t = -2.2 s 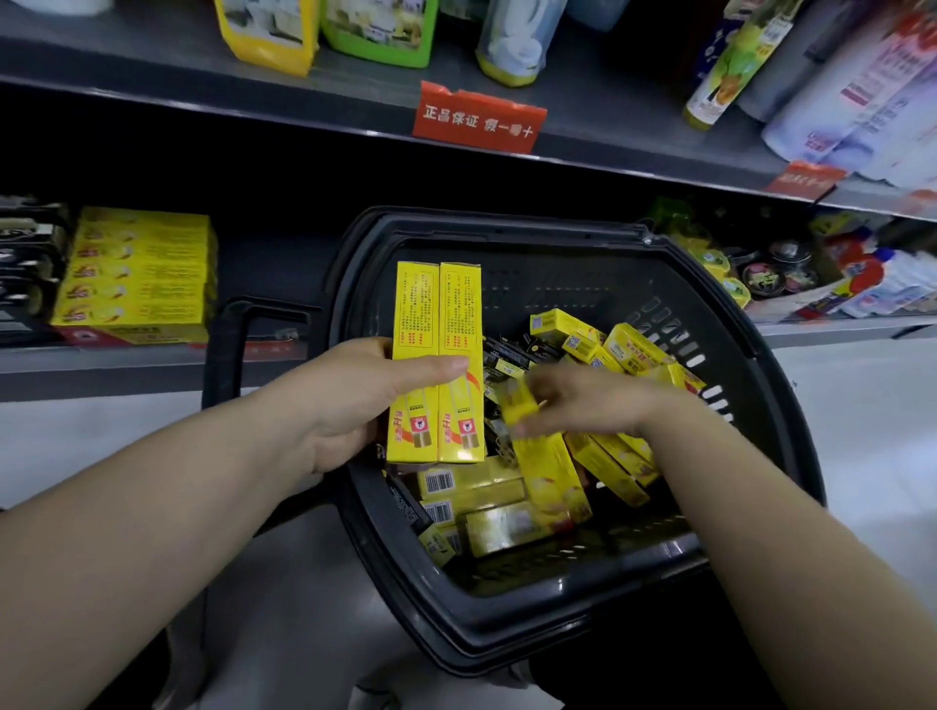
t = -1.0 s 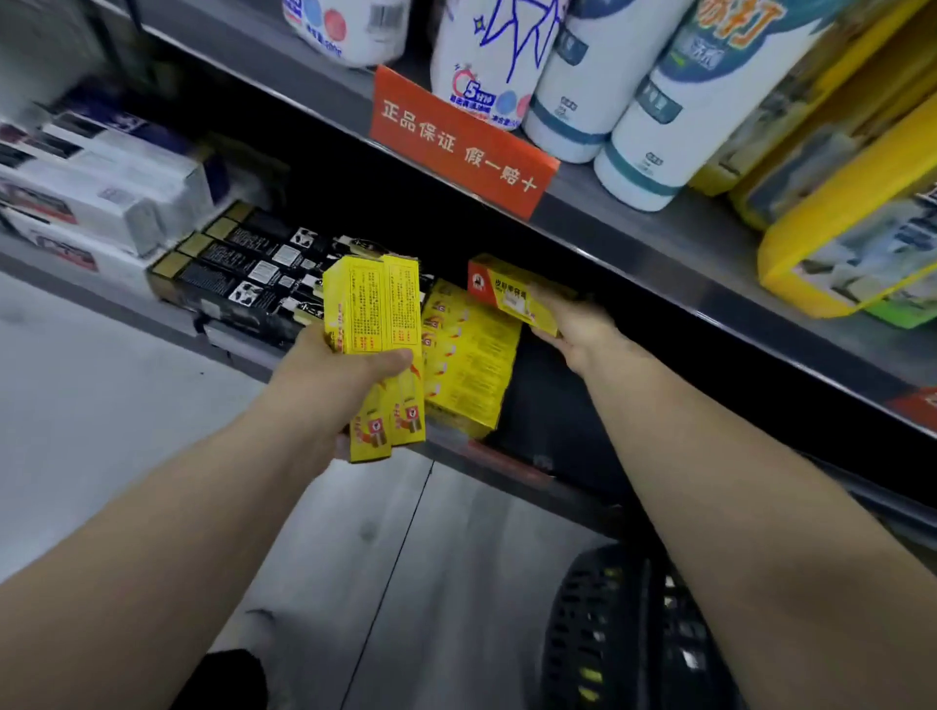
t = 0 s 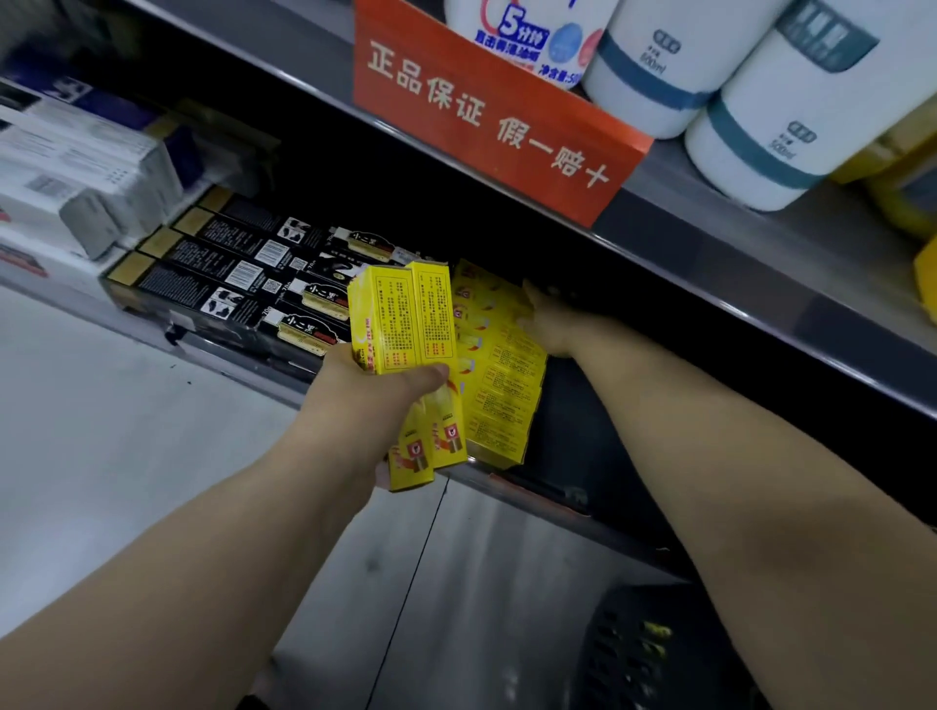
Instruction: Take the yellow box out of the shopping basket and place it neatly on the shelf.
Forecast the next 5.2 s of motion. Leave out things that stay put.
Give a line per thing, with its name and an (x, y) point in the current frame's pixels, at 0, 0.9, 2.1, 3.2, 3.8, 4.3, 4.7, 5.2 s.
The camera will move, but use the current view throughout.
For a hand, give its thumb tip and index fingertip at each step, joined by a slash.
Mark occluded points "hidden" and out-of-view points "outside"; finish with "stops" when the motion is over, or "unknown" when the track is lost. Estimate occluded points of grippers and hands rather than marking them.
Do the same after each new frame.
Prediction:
yellow shoe polish box: (391, 373) (335, 329) (444, 372) (470, 395) stops
yellow shoe polish box: (438, 363) (509, 399) hidden (488, 365) stops
left hand: (444, 362)/(409, 347) (358, 299)/(322, 309) (449, 411)/(395, 343) (603, 492)/(597, 459) outside outside outside outside
right hand: (516, 319)/(528, 276) (533, 425)/(560, 384) (452, 416)/(439, 300) (569, 476)/(570, 379) outside outside outside outside

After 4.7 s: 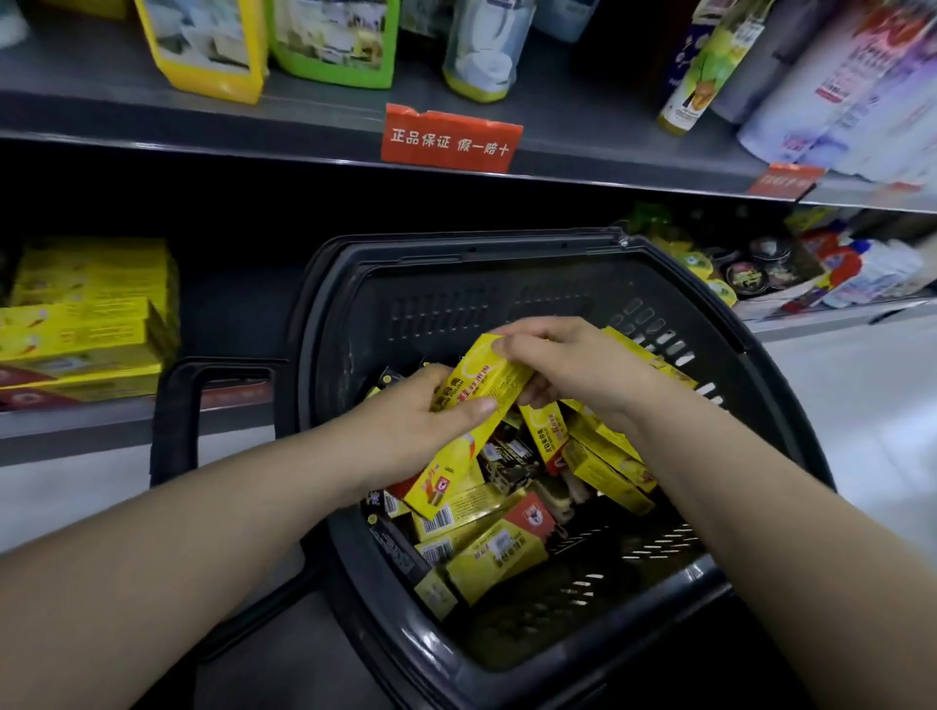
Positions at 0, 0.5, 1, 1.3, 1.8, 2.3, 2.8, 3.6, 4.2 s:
yellow shoe polish box: (466, 417) (459, 412) (461, 394) (456, 405) (444, 406) (452, 390) (443, 392) outside outside
yellow shoe polish box: (546, 432) (540, 428) (513, 411) (501, 413) (491, 407) (497, 390) (492, 389) outside outside
yellow shoe polish box: (671, 417) (671, 417) (666, 424) (664, 427) (662, 430) (566, 395) (541, 382) (31, 276) (73, 296)
left hand: (497, 391)/(485, 385) (483, 371)/(486, 386) (482, 355)/(473, 370) (520, 423)/(473, 379) (517, 416)/(463, 392) (517, 408)/(495, 393) (517, 410)/(511, 392) outside outside
right hand: (488, 339)/(479, 351) (555, 407)/(536, 377) (510, 317)/(511, 342) (533, 292)/(523, 343) (657, 416)/(681, 373) (538, 351)/(540, 349) (499, 297)/(481, 332) (40, 192)/(97, 243) (97, 307)/(124, 275)

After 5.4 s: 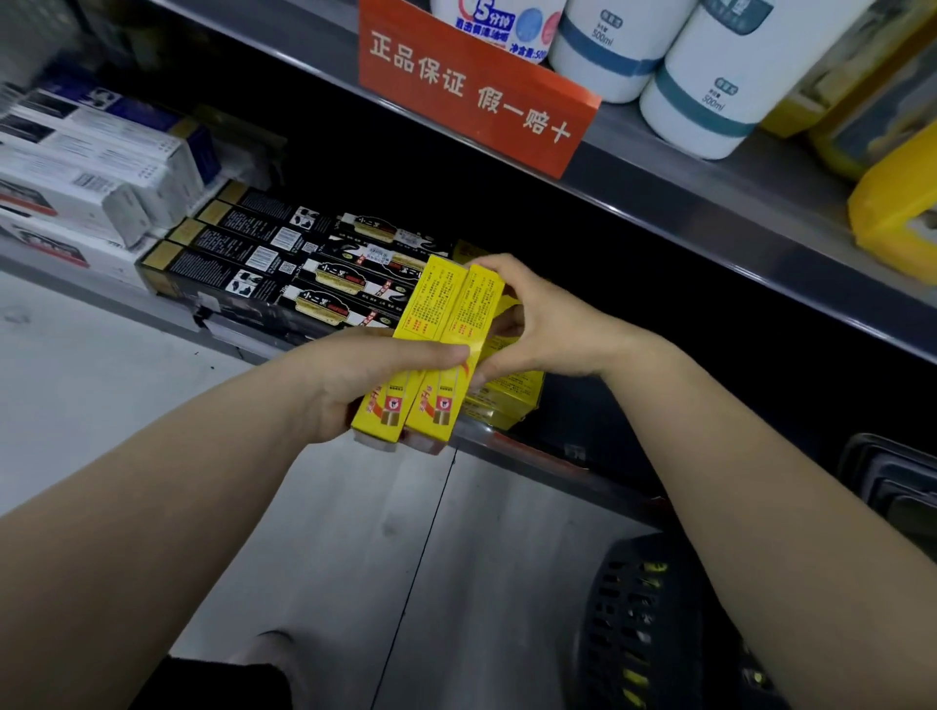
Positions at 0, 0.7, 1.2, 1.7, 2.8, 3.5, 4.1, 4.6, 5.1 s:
yellow shoe polish box: (408, 351) (403, 342) (412, 332) (539, 257) (502, 276) stops
yellow shoe polish box: (455, 356) (505, 295) stops
left hand: (469, 362)/(453, 377) (449, 309)/(393, 318) (442, 333)/(407, 339) (457, 364)/(438, 302) outside outside outside outside outside
right hand: (468, 383)/(458, 279) (532, 321)/(543, 296) (476, 338)/(475, 245) (550, 265)/(571, 244) outside outside outside outside outside

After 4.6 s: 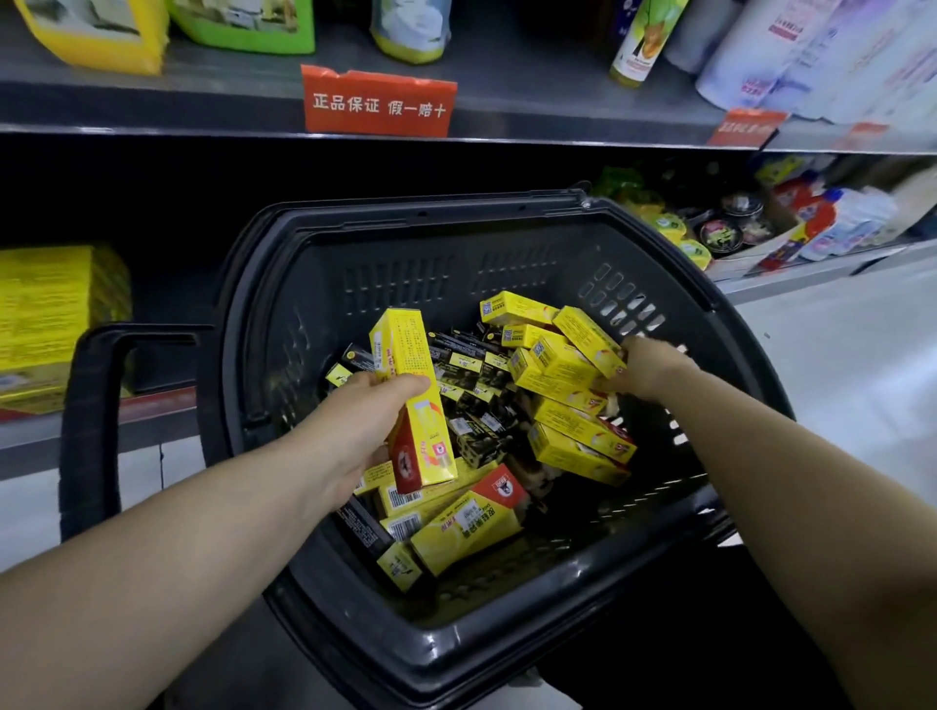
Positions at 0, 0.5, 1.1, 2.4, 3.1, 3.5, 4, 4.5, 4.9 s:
yellow shoe polish box: (411, 398) (414, 399) (365, 373) (385, 379) outside outside outside outside outside
yellow shoe polish box: (593, 344) (591, 338) (408, 356) (434, 360) outside outside outside outside outside
yellow shoe polish box: (468, 520) (468, 520) (468, 520) (473, 377) (97, 302) outside (35, 226) (26, 241) (18, 243)
left hand: (427, 378)/(420, 383) (426, 370)/(422, 387) (423, 360)/(389, 360) (451, 373)/(430, 361) outside outside outside outside outside
right hand: (607, 382)/(628, 361) (584, 377)/(619, 354) (419, 368)/(399, 357) (447, 338)/(422, 371) (72, 197)/(114, 223) outside/(29, 219) (27, 203)/(60, 198) (46, 246)/(70, 226) outside

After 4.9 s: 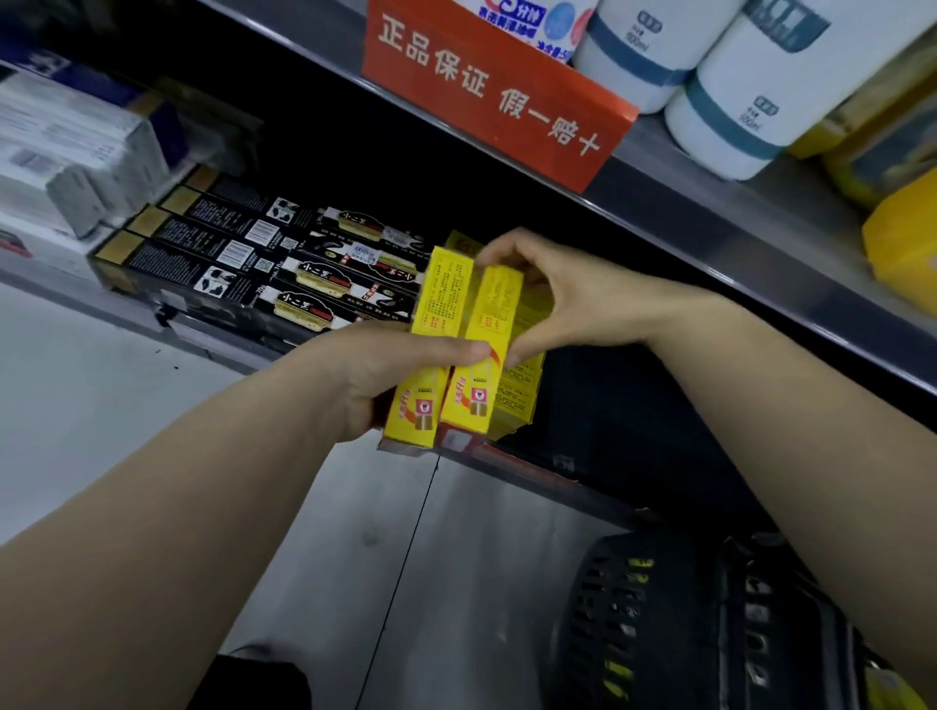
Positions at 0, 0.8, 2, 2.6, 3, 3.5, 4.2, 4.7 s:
yellow shoe polish box: (427, 348) (404, 313) (462, 357) (462, 359) (493, 372) stops
yellow shoe polish box: (482, 354) (498, 247) stops
left hand: (492, 364)/(478, 368) (453, 288)/(431, 310) (366, 284)/(388, 291) (395, 299)/(406, 301) (544, 350)/(555, 360) outside outside outside
right hand: (500, 367)/(469, 267) (533, 261)/(527, 239) (493, 412)/(504, 347) (503, 398)/(499, 343) (559, 398)/(580, 323) outside outside outside

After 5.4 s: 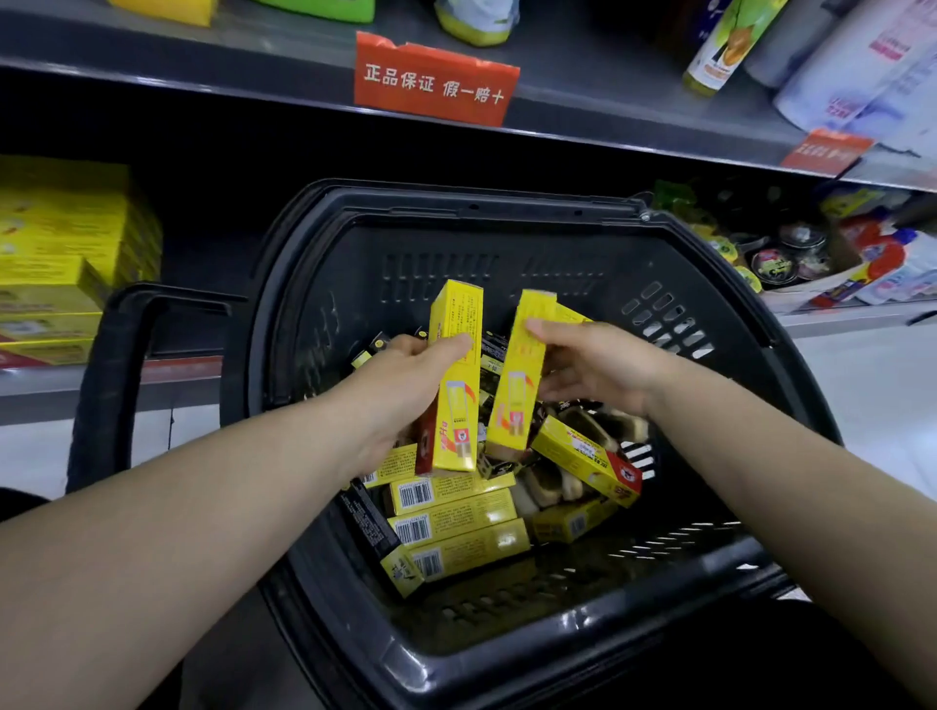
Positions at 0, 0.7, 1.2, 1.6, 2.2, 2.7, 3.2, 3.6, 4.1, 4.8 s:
yellow shoe polish box: (451, 378) (430, 375) (428, 364) (274, 323) outside outside outside outside outside outside
yellow shoe polish box: (521, 372) (477, 374) (478, 363) (335, 312) outside outside outside outside outside outside
yellow shoe polish box: (587, 460) (585, 459) (561, 439) (430, 309) outside outside outside outside outside outside
left hand: (470, 331)/(455, 351) (483, 393)/(449, 370) (490, 375)/(447, 362) (376, 322)/(371, 310) outside outside outside outside outside outside
right hand: (515, 326)/(510, 352) (575, 461)/(594, 439) (557, 442)/(557, 424) (414, 286)/(401, 267) outside/(44, 174) outside/(68, 182) outside/(94, 229) (36, 301)/(55, 224) (35, 299)/(63, 219) (1, 110)/(56, 146)

